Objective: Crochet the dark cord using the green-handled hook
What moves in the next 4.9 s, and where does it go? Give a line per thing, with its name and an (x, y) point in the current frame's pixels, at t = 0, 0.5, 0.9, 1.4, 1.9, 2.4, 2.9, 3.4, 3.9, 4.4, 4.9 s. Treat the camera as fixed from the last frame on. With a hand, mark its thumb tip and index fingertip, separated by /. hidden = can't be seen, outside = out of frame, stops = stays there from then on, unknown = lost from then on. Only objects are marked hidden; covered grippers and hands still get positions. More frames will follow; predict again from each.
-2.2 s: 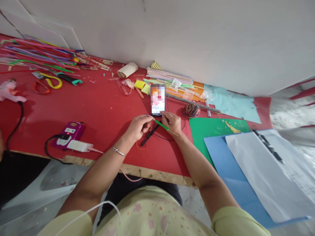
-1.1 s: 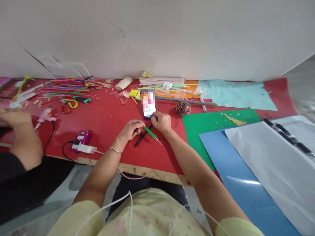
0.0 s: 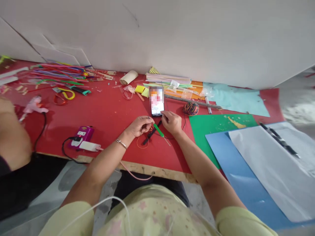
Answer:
green-handled hook: (158, 130) (160, 127) (161, 127) (160, 122) (160, 123) (160, 123) (161, 123) (161, 124) (161, 123) (161, 120) (165, 118)
right hand: (164, 116)/(161, 112) (166, 115)/(165, 112) (163, 115)/(160, 111) (159, 118)/(157, 111) (163, 113)/(160, 106) (161, 113)/(159, 106) (160, 113)/(159, 106) (160, 113)/(159, 106) (162, 112)/(160, 106) (156, 122)/(155, 115) (162, 116)/(161, 116)

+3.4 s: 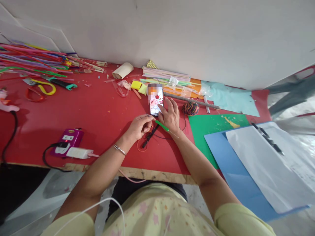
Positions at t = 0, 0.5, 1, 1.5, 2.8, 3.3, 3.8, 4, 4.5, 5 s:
green-handled hook: (162, 126) (162, 125) (162, 122) (167, 120) (154, 114) (156, 115) stops
dark multicolored cord: (147, 131) (147, 130) (147, 130) (149, 128) (143, 124) stops
left hand: (153, 117)/(154, 120) (153, 117)/(153, 120) (152, 116)/(151, 120) (153, 117)/(156, 119) (141, 109)/(145, 112) (142, 110)/(146, 112) stops
right hand: (160, 113)/(159, 105) (162, 113)/(160, 105) (157, 124)/(156, 116) (164, 118)/(162, 117) unknown

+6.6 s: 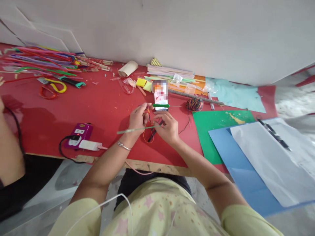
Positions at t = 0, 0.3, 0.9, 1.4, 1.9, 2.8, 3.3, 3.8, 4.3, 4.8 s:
long thin dark rod: (138, 129) (148, 116) (172, 85) (168, 84) (178, 102) (203, 144) stops
right hand: (155, 120)/(154, 119) (147, 118)/(152, 118) (148, 119)/(155, 119) (150, 121)/(155, 120) (174, 120)/(165, 123) (169, 122)/(160, 121) stops

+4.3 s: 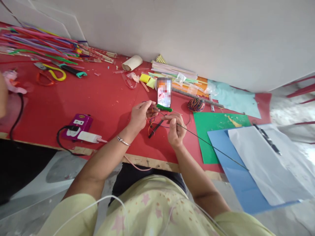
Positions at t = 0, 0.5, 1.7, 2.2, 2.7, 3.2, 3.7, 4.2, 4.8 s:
green-handled hook: (164, 108) (165, 108) (165, 109) (167, 111) (166, 110) (168, 109) (171, 109) (170, 108) (173, 110)
dark multicolored cord: (152, 116) (152, 116) (152, 117) (153, 119) (153, 120) (154, 120) (154, 120) (154, 124) (155, 125)
left hand: (152, 100)/(154, 104) (152, 100)/(154, 103) (153, 100)/(154, 104) (155, 102)/(157, 106) (157, 102)/(158, 106) (160, 111)/(160, 105) (161, 114)/(161, 107) (163, 117)/(163, 110) (164, 121)/(164, 114)
right hand: (173, 120)/(164, 119) (172, 120)/(163, 119) (178, 117)/(178, 126) (170, 113)/(168, 108) (171, 108)/(165, 108) (173, 108)/(168, 108) (177, 105)/(172, 107) (176, 100)/(172, 106) (178, 102)/(173, 108)

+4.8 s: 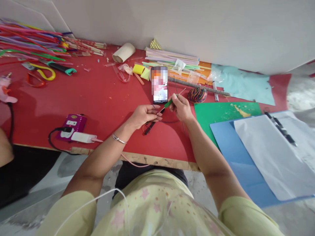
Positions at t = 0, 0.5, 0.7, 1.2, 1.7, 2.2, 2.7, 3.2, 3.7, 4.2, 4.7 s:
left hand: (160, 116)/(160, 108) (159, 116)/(159, 108) (158, 116)/(159, 108) (157, 114)/(159, 107) (156, 113)/(158, 106) (156, 115)/(158, 105) (157, 113)/(158, 102) (156, 112)/(156, 103) (157, 113)/(157, 104) (155, 110)/(156, 104) (156, 109)/(156, 104)
right hand: (173, 94)/(169, 101) (172, 97)/(168, 102) (173, 97)/(168, 102) (173, 99)/(169, 103) (172, 102)/(167, 104) (170, 103)/(166, 104) (173, 101)/(168, 103) (176, 98)/(171, 101) stops

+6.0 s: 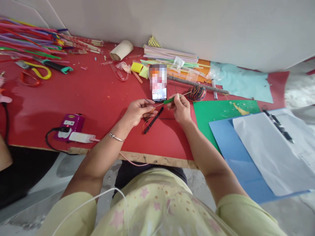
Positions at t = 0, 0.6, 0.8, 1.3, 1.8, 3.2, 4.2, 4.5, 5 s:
green-handled hook: (170, 100) (169, 101) (168, 102) (165, 103) (163, 102) (161, 105) stops
left hand: (155, 107)/(153, 104) (154, 104)/(153, 103) (152, 104)/(154, 102) (155, 109)/(157, 100) (154, 107)/(157, 99) (151, 99)/(153, 102) stops
right hand: (176, 95)/(171, 98) (172, 96)/(169, 99) (171, 97)/(169, 100) (169, 100)/(165, 101) (169, 100)/(165, 100) (158, 95)/(160, 85) (162, 108)/(158, 102) (157, 111)/(156, 104) (158, 110)/(157, 105)

